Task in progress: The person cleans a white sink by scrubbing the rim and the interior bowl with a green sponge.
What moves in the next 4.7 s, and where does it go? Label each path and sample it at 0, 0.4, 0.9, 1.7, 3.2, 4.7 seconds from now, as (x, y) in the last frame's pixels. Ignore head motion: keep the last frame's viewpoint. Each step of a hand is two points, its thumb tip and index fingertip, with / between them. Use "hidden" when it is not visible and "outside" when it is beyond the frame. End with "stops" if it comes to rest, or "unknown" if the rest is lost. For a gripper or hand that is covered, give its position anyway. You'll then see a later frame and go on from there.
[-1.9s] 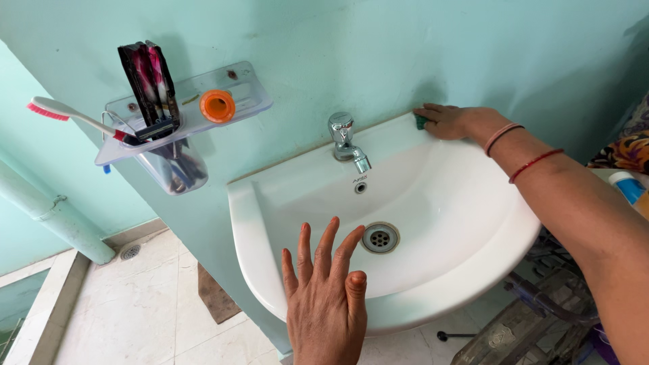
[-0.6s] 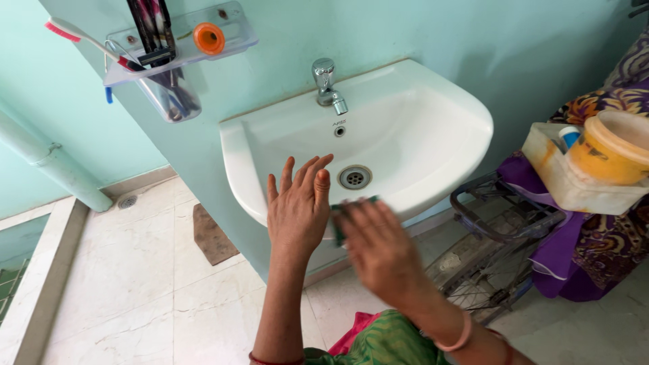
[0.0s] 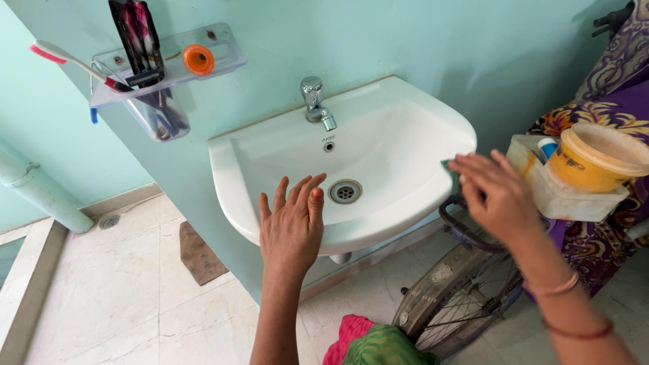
green scrubbing sponge: (452, 176) (444, 130) (397, 99) (351, 118) (354, 173) (297, 133)
left hand: (320, 189)/(322, 175) (330, 194)/(326, 185) (337, 195)/(329, 186) (340, 200)/(332, 187) (341, 201)/(334, 196) (344, 196)/(335, 194)
right hand: (464, 173)/(450, 164) (447, 133)/(441, 124) (398, 103)/(392, 94) (346, 123)/(337, 116) (358, 167)/(346, 173) (315, 140)/(311, 135)

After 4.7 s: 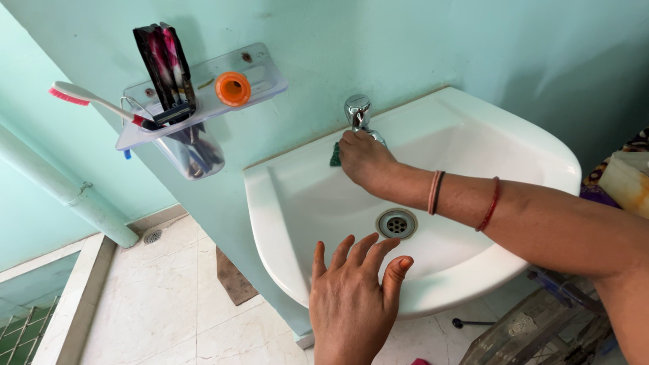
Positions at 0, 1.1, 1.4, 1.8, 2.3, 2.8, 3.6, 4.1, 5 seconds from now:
green scrubbing sponge: (337, 155) (260, 182) (258, 226) (294, 286) (298, 207) (351, 177) (310, 235) (332, 235) (371, 267)
left hand: (408, 255)/(391, 242) (402, 259)/(373, 212) (403, 257)/(370, 213) (406, 262)/(382, 220) (408, 263)/(389, 228) (375, 257)/(332, 212) (278, 316)/(262, 237) (312, 290)/(314, 216) (363, 268)/(365, 216)
right hand: (358, 163)/(352, 157) (267, 190)/(257, 188) (269, 227)/(255, 233) (293, 249)/(287, 248) (300, 206)/(297, 198) (368, 167)/(360, 157) (317, 225)/(307, 230) (321, 227)/(325, 230) (370, 256)/(373, 259)

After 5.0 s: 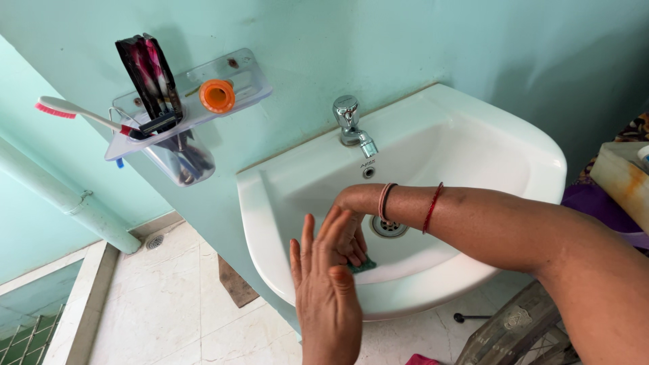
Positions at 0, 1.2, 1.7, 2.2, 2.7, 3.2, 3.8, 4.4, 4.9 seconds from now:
green scrubbing sponge: (361, 264) (373, 172) (332, 190) (348, 206) (381, 182) (425, 136) (401, 182) (451, 128) (421, 102)
left hand: (337, 264)/(345, 214) (366, 254)/(365, 240) (368, 255)/(367, 242) (371, 255)/(368, 244) stops
right hand: (360, 253)/(362, 255) (390, 160)/(375, 169) (362, 202)/(332, 197) (360, 211)/(347, 212) (390, 183)/(381, 187) (427, 140)/(432, 138) (407, 192)/(416, 188) (431, 148)/(430, 137) (439, 112)/(434, 109)

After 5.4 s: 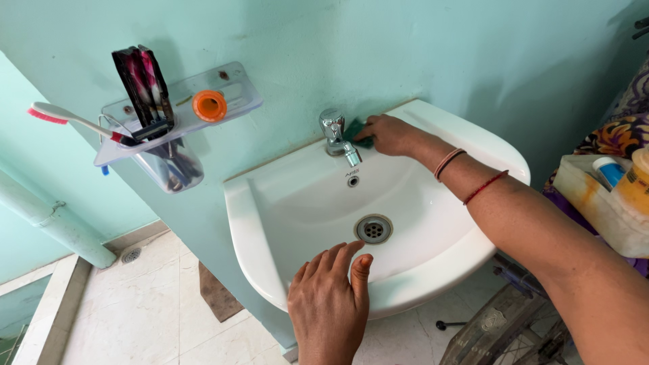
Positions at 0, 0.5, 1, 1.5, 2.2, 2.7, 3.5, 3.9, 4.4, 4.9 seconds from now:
green scrubbing sponge: (358, 133) (406, 124) (369, 129) (412, 107) (430, 115) (469, 134) (456, 246) (338, 300) (341, 289) (514, 181)
left hand: (363, 250)/(357, 245) (363, 248)/(356, 242) (365, 251)/(356, 244) (366, 250)/(357, 244) (363, 250)/(356, 257) (362, 256)/(345, 268) (358, 266)/(352, 247) (239, 298)/(278, 249) (303, 284)/(322, 252) (358, 244)/(342, 227)
right hand: (379, 140)/(358, 140) (412, 125)/(409, 121) (379, 133)/(370, 128) (421, 113)/(414, 101) (440, 123)/(428, 110) (483, 143)/(461, 131) (461, 277)/(441, 244) (332, 328)/(325, 295) (338, 324)/(327, 294) (525, 201)/(502, 176)

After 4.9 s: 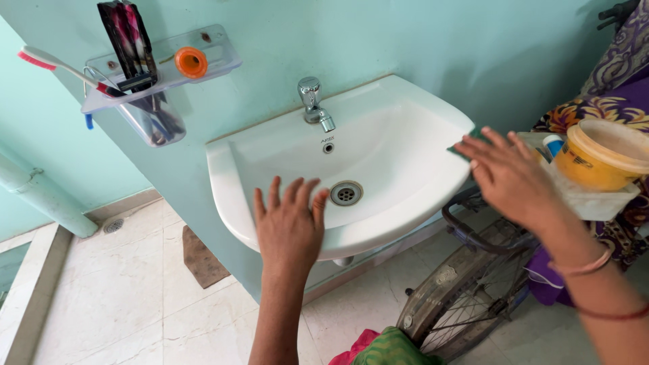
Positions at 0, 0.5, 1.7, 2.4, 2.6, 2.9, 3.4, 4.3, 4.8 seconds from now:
green scrubbing sponge: (467, 144) (425, 108) (340, 104) (336, 132) (329, 127) (330, 131) (293, 131) (231, 161) (237, 195)
left hand: (326, 189)/(315, 180) (336, 199)/(328, 203) (341, 198)/(333, 202) (343, 204)/(338, 208) (343, 204)/(337, 208) (345, 203)/(338, 208) (346, 203)/(333, 226) (347, 206)/(335, 226) (318, 218)/(320, 219)
right hand: (474, 160)/(458, 141) (432, 115)/(424, 102) (338, 121)/(333, 109) (339, 129)/(335, 123) (339, 146)/(329, 122) (343, 155)/(327, 125) (298, 152)/(295, 132) (233, 164)/(219, 163) (242, 205)/(219, 204)

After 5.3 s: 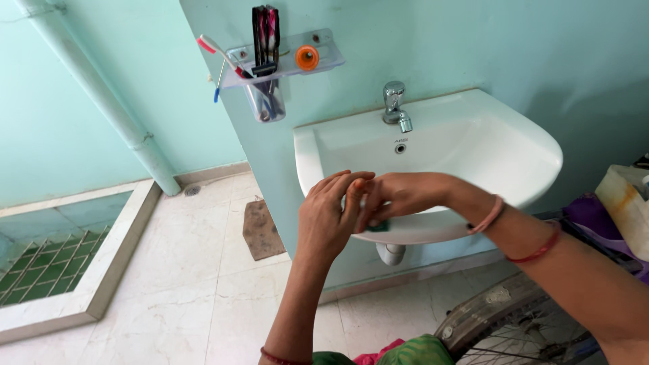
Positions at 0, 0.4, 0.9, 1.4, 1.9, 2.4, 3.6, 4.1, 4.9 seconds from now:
green scrubbing sponge: (376, 219) (494, 206) (509, 189) (421, 216) hidden hidden (494, 192) (459, 151) (435, 185)
left hand: (361, 181)/(367, 177) (387, 185)/(383, 183) (397, 190)/(386, 193) (396, 193)/(382, 209) (397, 196)/(386, 205) (395, 193)/(389, 189) (401, 192)/(392, 196) stops
right hand: (375, 227)/(362, 230) (504, 220)/(491, 219) (510, 210)/(502, 199) (417, 237)/(412, 220) (469, 199)/(465, 209) (431, 202)/(428, 217) (497, 187)/(493, 202) (474, 169)/(468, 167) (459, 185)/(428, 193)

